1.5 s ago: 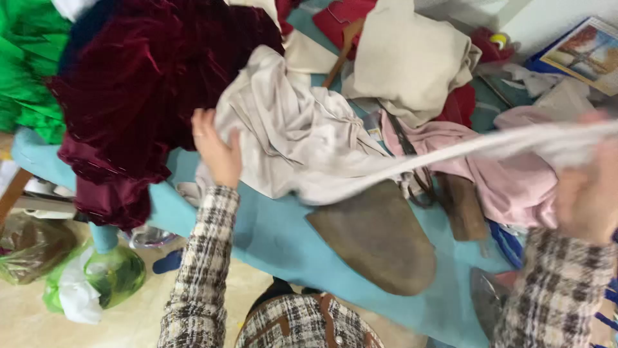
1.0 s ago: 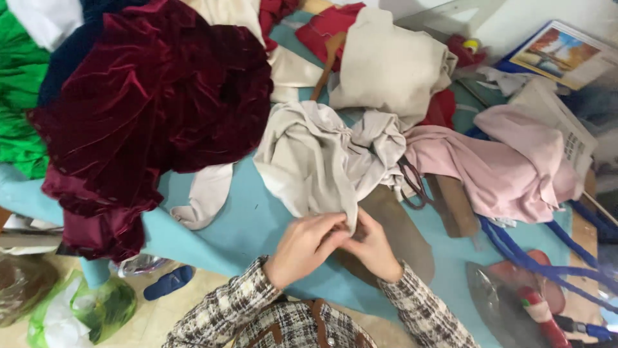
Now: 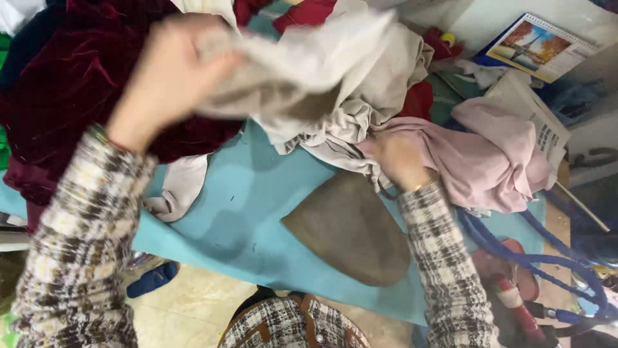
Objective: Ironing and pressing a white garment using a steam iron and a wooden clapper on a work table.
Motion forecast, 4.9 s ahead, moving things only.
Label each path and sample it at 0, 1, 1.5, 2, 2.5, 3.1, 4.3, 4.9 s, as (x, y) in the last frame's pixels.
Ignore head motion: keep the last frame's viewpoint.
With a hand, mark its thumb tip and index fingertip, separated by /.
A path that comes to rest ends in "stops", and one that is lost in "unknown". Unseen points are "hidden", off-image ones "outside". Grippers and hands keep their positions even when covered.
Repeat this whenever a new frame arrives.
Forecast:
white garment: (314, 164) (293, 117) (283, 160) (293, 164) (313, 80) (315, 213) (363, 231) (359, 210)
brown rounded pressing pad: (350, 229) (350, 254) (321, 255) (321, 255) (321, 255) (321, 255) (373, 332) hidden
right hand: (366, 142)/(379, 145) (364, 309)/(350, 317) (311, 168)/(309, 148) (364, 159)/(356, 152) (390, 76)/(404, 83) (384, 270)/(390, 261) (425, 262)/(405, 245) (448, 260)/(419, 245)

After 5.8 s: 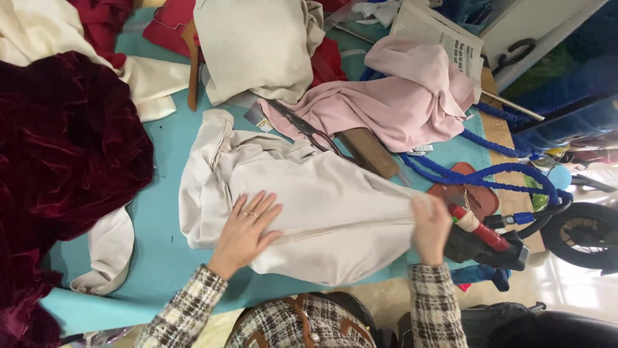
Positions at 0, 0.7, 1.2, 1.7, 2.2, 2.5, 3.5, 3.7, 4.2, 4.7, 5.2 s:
white garment: (299, 203) (291, 196) (267, 203) (267, 203) (267, 203) (267, 203) (267, 203) (267, 203) (292, 204) (261, 202) (267, 201)
steam iron with red handle: (478, 237) (478, 237) (453, 227) (312, 239) (305, 245) (287, 243) (296, 235) (350, 237) (477, 233) (469, 227) (478, 226)
left hand: (284, 232)/(283, 206) (338, 258)/(333, 222) (331, 258)/(330, 225) (233, 225)/(229, 206) (220, 220)/(226, 215) (217, 219)/(224, 216) (211, 212)/(228, 207) (242, 224)/(229, 211) (222, 219)/(217, 228) (169, 203)/(157, 209) (237, 191)/(239, 180)
right hand: (405, 202)/(412, 200) (346, 264)/(347, 232) (451, 220)/(454, 201) (306, 253)/(314, 229) (285, 266)/(301, 243) (268, 265)/(286, 242) (274, 265)/(288, 237) (338, 256)/(343, 230) (488, 204)/(485, 203) (470, 202)/(477, 194) (336, 279)/(354, 258)

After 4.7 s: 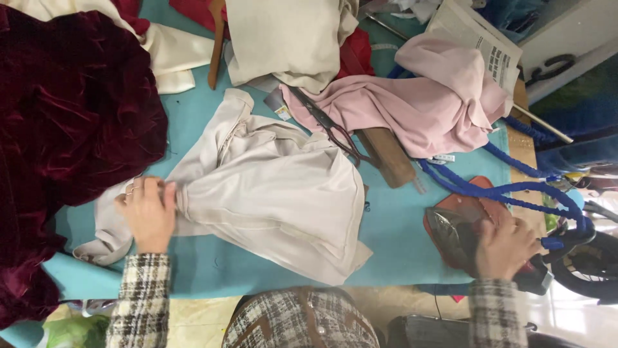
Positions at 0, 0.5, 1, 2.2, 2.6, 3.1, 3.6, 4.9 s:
white garment: (270, 193) (276, 192) (290, 208) (304, 208) (291, 190) (284, 199) stops
brown rounded pressing pad: hidden (375, 193) (375, 193) (375, 193) (387, 186) (383, 206) stops
steam iron with red handle: (478, 244) (488, 245) (488, 245) (488, 245) (488, 245) (488, 245) (457, 242) (403, 238)
left hand: (177, 182)/(165, 187) (247, 179)/(250, 167) (263, 204)/(263, 190) (320, 207)/(324, 184) (269, 236)/(266, 199) (330, 263)/(330, 220) (328, 274)/(330, 235) (296, 247)/(290, 215)
right hand: (484, 219)/(492, 212) (335, 278)/(356, 260) (368, 309)/(363, 307) (363, 219)/(373, 218) (382, 194)/(395, 186) (416, 259)/(438, 238) (456, 244)/(478, 237) (395, 248)/(412, 221)

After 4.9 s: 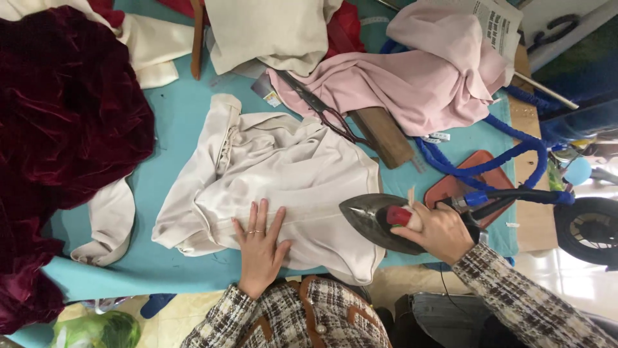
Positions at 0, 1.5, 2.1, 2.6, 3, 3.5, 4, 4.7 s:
white garment: (275, 189) (275, 189) (282, 190) (281, 187) (258, 170) (264, 175) (294, 214) (280, 205)
brown rounded pressing pad: (380, 191) (380, 191) (380, 191) (407, 178) (349, 197) (355, 174) hidden hidden
steam iron with red handle: (401, 222) (428, 247) (482, 215) (489, 219) stops
left hand: (291, 239)/(283, 207) (317, 241)/(317, 220) (249, 230)/(230, 213) (211, 212)/(222, 187) (233, 217)/(228, 200) (235, 176)/(216, 154) (226, 310)/(217, 312) (171, 150)/(174, 147)
right hand: (393, 233)/(410, 205) (433, 232)/(439, 221) (460, 187)/(465, 182) (383, 202)/(403, 170) (373, 213)/(358, 218) (305, 162)/(309, 142) (406, 259)/(411, 263) (349, 129)/(359, 132)

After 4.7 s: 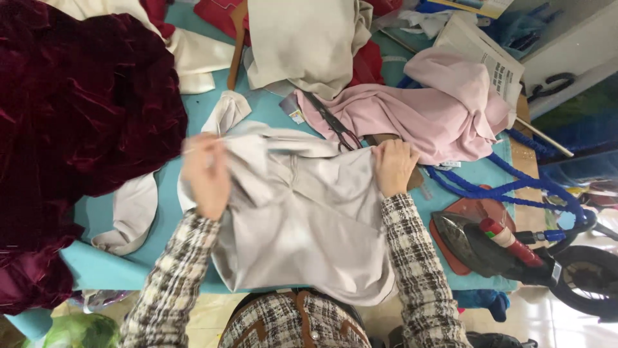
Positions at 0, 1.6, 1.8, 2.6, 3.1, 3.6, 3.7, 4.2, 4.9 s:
white garment: (299, 213) (299, 213) (302, 209) (308, 211) (308, 210) (307, 207) (307, 207) (307, 207) (289, 200)
steam iron with red handle: (492, 246) (492, 246) (492, 246) (492, 246) (492, 246) (492, 246) (492, 246) (487, 240) (350, 236)
right hand: (371, 148)/(380, 152) (392, 242)/(401, 227) (395, 240)/(407, 225) (432, 237)/(445, 230) (372, 246)/(380, 233) (404, 253)/(409, 245) (398, 251)/(409, 235) (477, 241)/(487, 219) (328, 239)/(348, 215)

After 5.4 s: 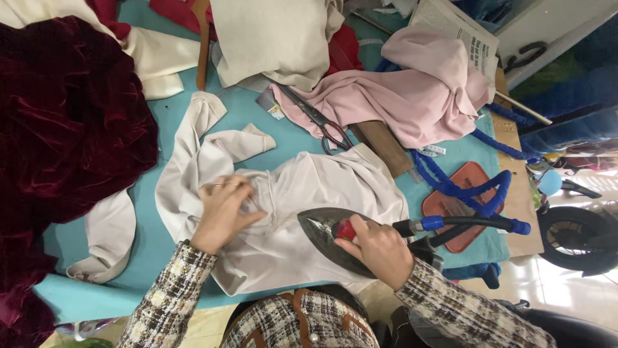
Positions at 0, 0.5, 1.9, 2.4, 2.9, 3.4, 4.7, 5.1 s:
white garment: (280, 208) (280, 206) (269, 195) (282, 204) (282, 204) (282, 204) (242, 201) (256, 202)
steam iron with red handle: (357, 240) (360, 242) (324, 221) (358, 235) (332, 233) (472, 245) (491, 238) (491, 238)
left hand: (267, 219)/(253, 207) (277, 226)/(275, 194) (255, 187)/(251, 177) (285, 269)/(287, 260) (268, 226)/(271, 216) (317, 233)/(316, 201) (332, 278)/(333, 252) (364, 290)/(365, 282)
right hand: (335, 243)/(356, 230) (337, 245)/(361, 233) (301, 223)/(318, 203) (334, 237)/(353, 218) (308, 244)/(329, 223) (483, 223)/(477, 219) (375, 142)/(376, 142) (348, 210)/(347, 190)

